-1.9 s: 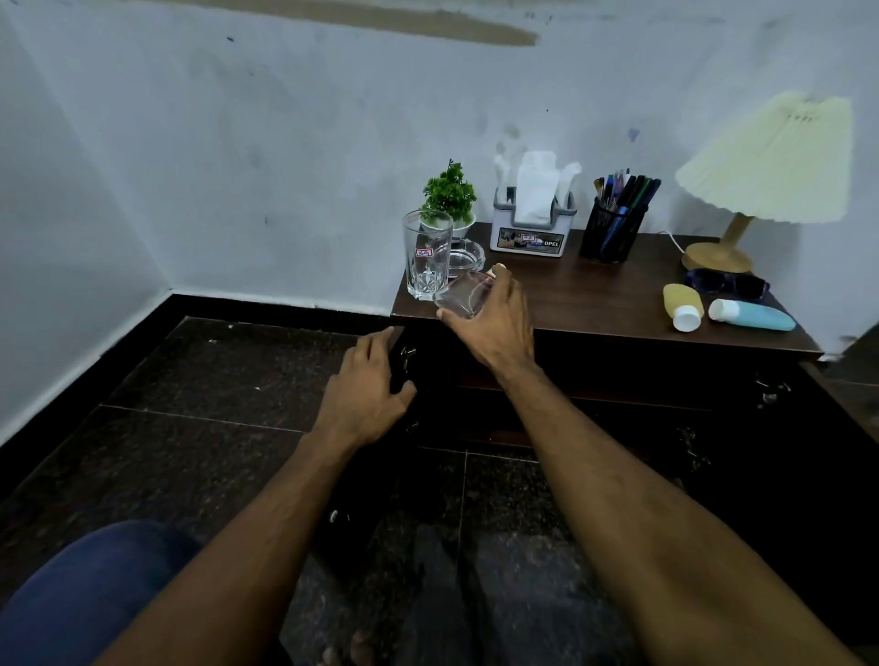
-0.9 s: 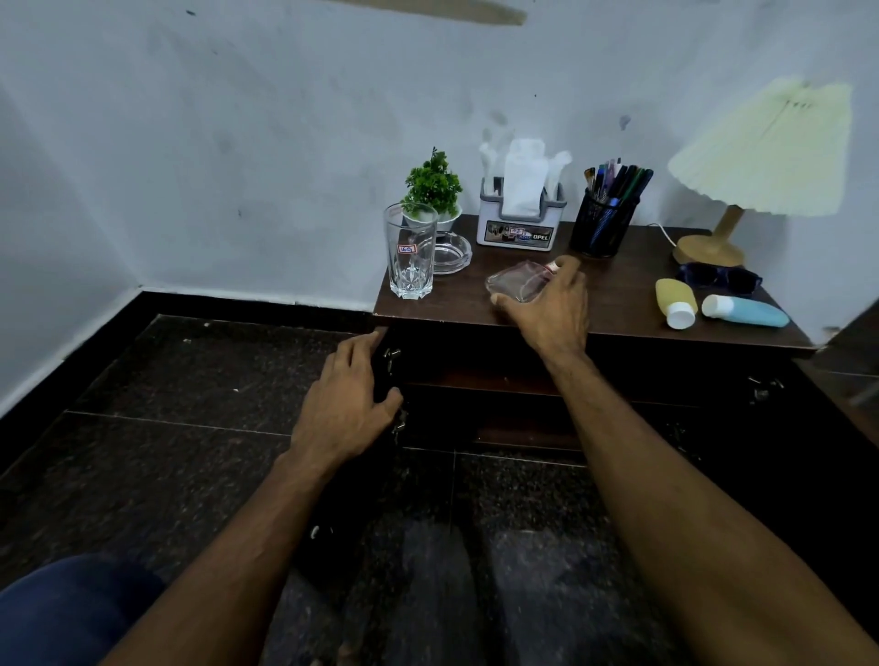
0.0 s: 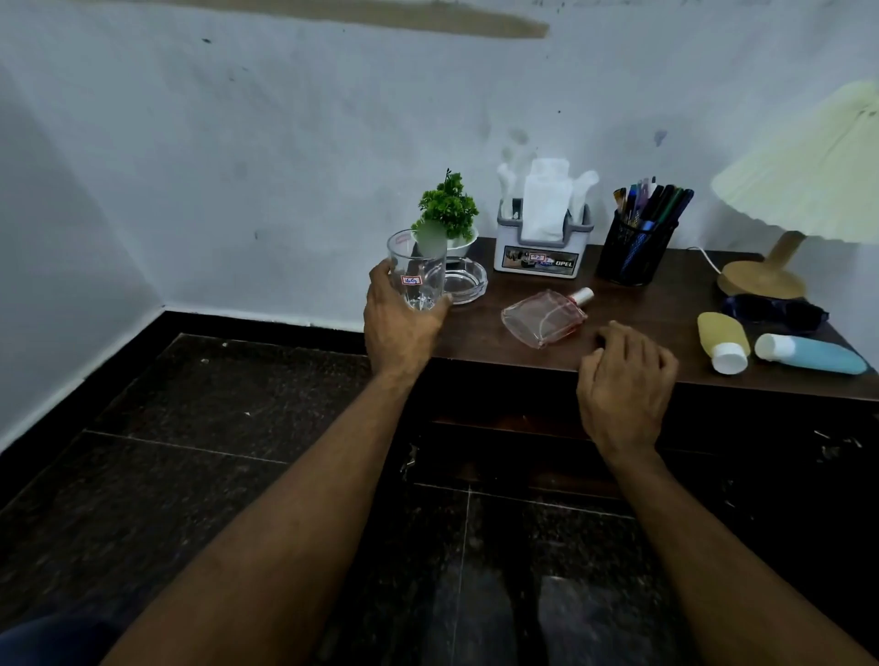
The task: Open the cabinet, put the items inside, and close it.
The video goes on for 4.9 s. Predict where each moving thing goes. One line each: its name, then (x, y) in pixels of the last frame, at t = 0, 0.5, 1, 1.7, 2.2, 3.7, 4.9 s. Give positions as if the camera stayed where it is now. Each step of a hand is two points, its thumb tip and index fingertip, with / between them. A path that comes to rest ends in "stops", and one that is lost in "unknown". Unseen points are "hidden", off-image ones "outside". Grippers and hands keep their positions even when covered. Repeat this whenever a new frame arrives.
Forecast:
clear drinking glass: (418, 269) (434, 203) (454, 233) (456, 246) (455, 245) (455, 375) (487, 418)
round clear glass dish: (463, 282) (463, 282) (463, 282) (463, 276) (464, 276) (473, 405) (497, 441)
left hand: (451, 295)/(393, 264) (476, 226)/(419, 208) (489, 252)/(439, 233) (500, 276)/(423, 257) (496, 283)/(424, 260) (510, 427)/(433, 378) (526, 460)/(459, 416)

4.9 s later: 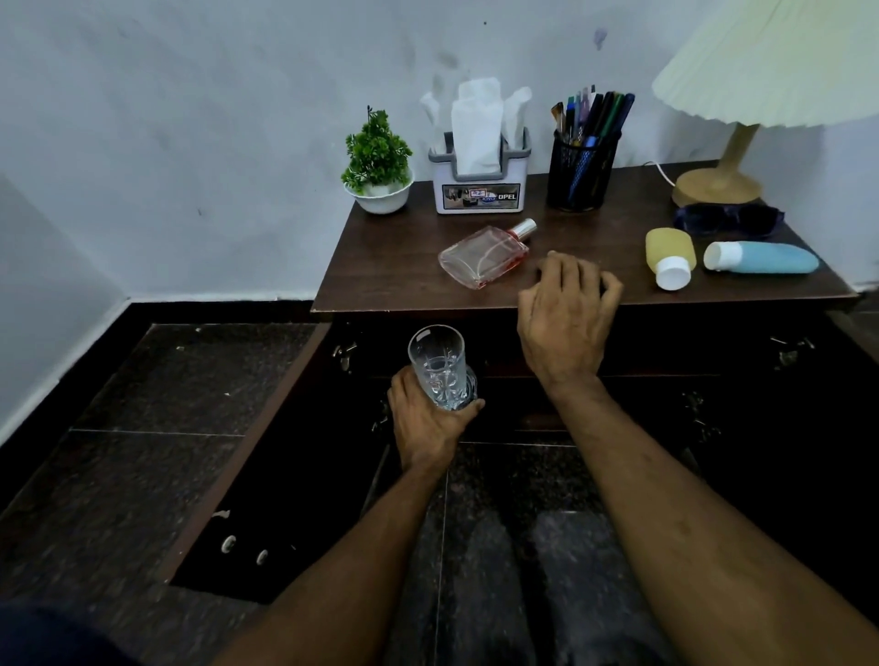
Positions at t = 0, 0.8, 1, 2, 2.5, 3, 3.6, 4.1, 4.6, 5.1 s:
pink glass perfume bottle: (485, 257) (485, 257) (485, 257) (485, 257) (485, 257) (472, 258) (479, 248) (486, 333) (490, 350) (497, 336)
clear drinking glass: (441, 367) (425, 338) stops
round clear glass dish: (455, 389) (432, 352) (430, 347) (420, 351) stops
left hand: (484, 404)/(416, 369) (461, 357)/(397, 335) (459, 347)/(401, 333) (470, 391)/(436, 340) (426, 248)/(418, 214) (431, 258)/(450, 250) (433, 255)/(451, 246) (462, 255)/(460, 227) (473, 255)/(465, 225) (474, 253)/(466, 223)
right hand: (547, 283)/(555, 267) (546, 282)/(554, 264) (546, 283)/(555, 264) (546, 283)/(553, 267) (542, 285)/(554, 267) (473, 230)/(511, 245) (458, 263)/(505, 231) (474, 358)/(490, 314) (484, 363)/(494, 332) (488, 339)/(505, 320)

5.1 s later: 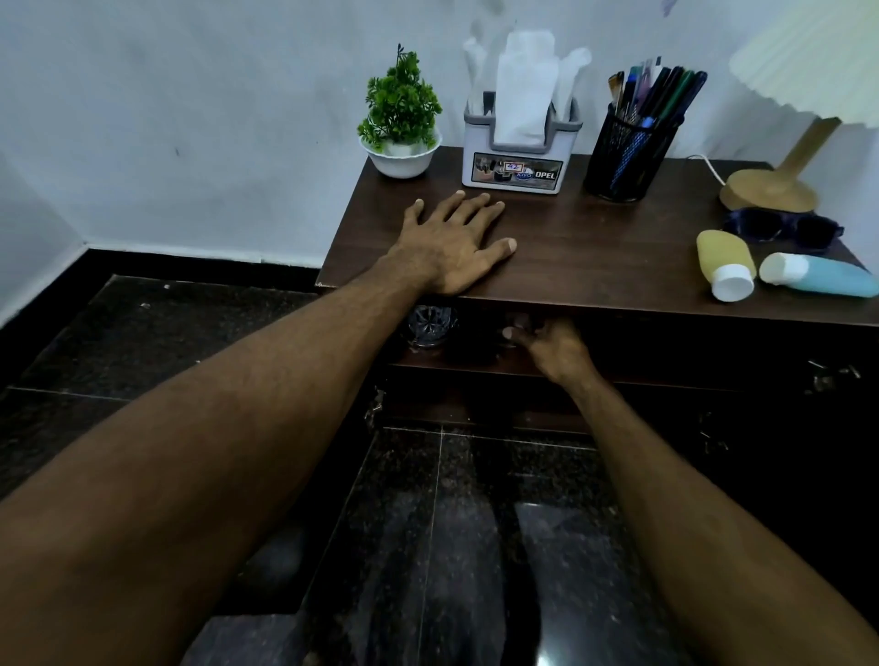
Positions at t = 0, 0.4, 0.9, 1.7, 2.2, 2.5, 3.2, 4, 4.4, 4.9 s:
yellow squeeze bottle: (725, 262) (725, 262) (725, 262) (722, 253) (634, 288) (563, 358) (567, 331) stops
left hand: (509, 237)/(499, 200) (509, 237)/(498, 201) (512, 238)/(501, 201) (514, 240)/(499, 203) (513, 240)/(499, 203) (513, 239)/(498, 203) (512, 241)/(498, 203) (532, 246)/(525, 208) (635, 266)/(626, 224) (634, 268)/(625, 226)
right hand: (504, 333)/(522, 313) (504, 332)/(520, 322) (554, 376)/(561, 354) (717, 272)/(769, 269) (601, 334)/(652, 322) (529, 378)/(564, 349) (547, 340)/(580, 347) (554, 354)/(603, 337) (748, 328)/(759, 307) (811, 294)/(815, 261)

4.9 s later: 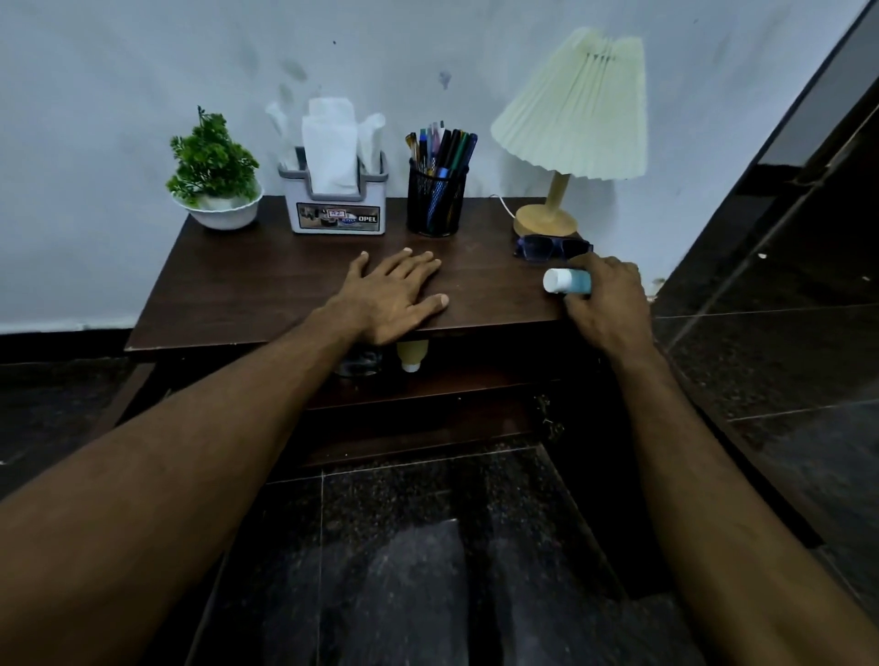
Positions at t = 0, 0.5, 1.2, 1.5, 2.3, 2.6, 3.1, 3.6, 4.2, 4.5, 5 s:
light blue squeeze bottle: (577, 282) (537, 313) (465, 351) stops
dark blue sunglasses: (552, 247) (552, 247) (552, 247) (552, 247) (552, 247) (549, 247) (545, 248) (537, 262) (508, 374) (511, 359) (508, 354)
right hand: (573, 296)/(572, 271) (532, 313)/(539, 303) (461, 356)/(476, 365) (458, 350)/(474, 360) (546, 317)/(547, 313) (565, 252)/(575, 225) (569, 246)/(562, 240) (558, 265)/(559, 250) (524, 380)/(523, 364) (526, 361)/(529, 357) (524, 355)/(533, 362)

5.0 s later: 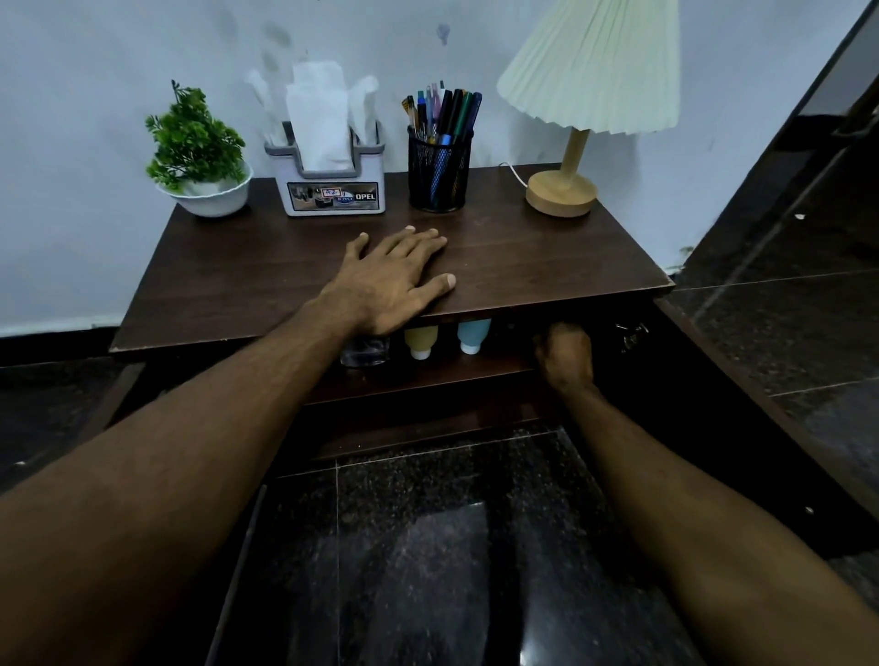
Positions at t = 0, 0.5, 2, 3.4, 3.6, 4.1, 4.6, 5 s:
dark wooden cabinet door: (735, 433) (735, 433) (711, 466) (561, 420) (552, 398) (545, 378) (565, 385) (565, 385)
left hand: (450, 273)/(443, 236) (449, 271)/(442, 235) (450, 272)/(443, 235) (434, 288)/(426, 251) (436, 289)/(427, 252) (436, 290)/(427, 251) (410, 323)/(403, 288) (296, 400)/(263, 340)
right hand: (543, 338)/(552, 344) (542, 341)/(550, 340) (745, 379)/(783, 366) (540, 371)/(592, 364) (511, 359)/(567, 350) (476, 330)/(546, 326) (477, 313)/(483, 284) (478, 332)/(484, 285)

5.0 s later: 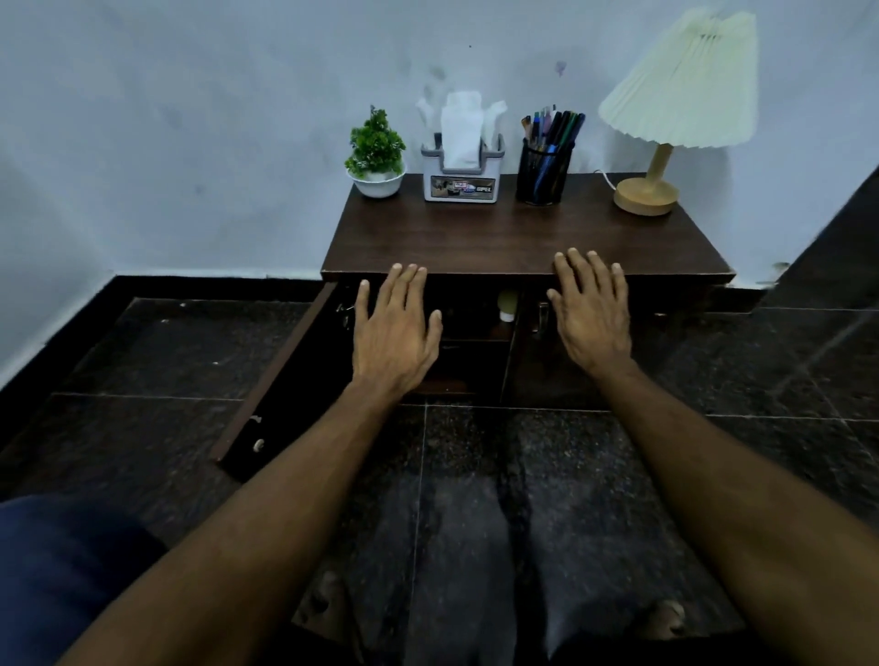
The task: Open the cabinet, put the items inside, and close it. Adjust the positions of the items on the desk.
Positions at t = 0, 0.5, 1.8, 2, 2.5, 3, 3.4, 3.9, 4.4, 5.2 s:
dark wooden cabinet door: (295, 384) (295, 384) (398, 403) (405, 389) (425, 363) (429, 338) (427, 333) (450, 320) stops
left hand: (434, 309)/(416, 271) (350, 352)/(312, 314) (389, 339)/(354, 315) (416, 327)/(388, 355) (437, 305)/(475, 349) (469, 302)/(487, 309) (490, 314)/(493, 311) (518, 277)/(521, 263) (539, 243)/(526, 222) (542, 239)/(529, 222)
right hand: (559, 290)/(568, 257) (544, 298)/(567, 260) (541, 300)/(568, 260) (543, 298)/(568, 260) (557, 304)/(568, 257) (554, 308)/(566, 257) (553, 313)/(565, 259) (578, 282)/(578, 255) (627, 201)/(702, 178) (613, 196)/(670, 177)

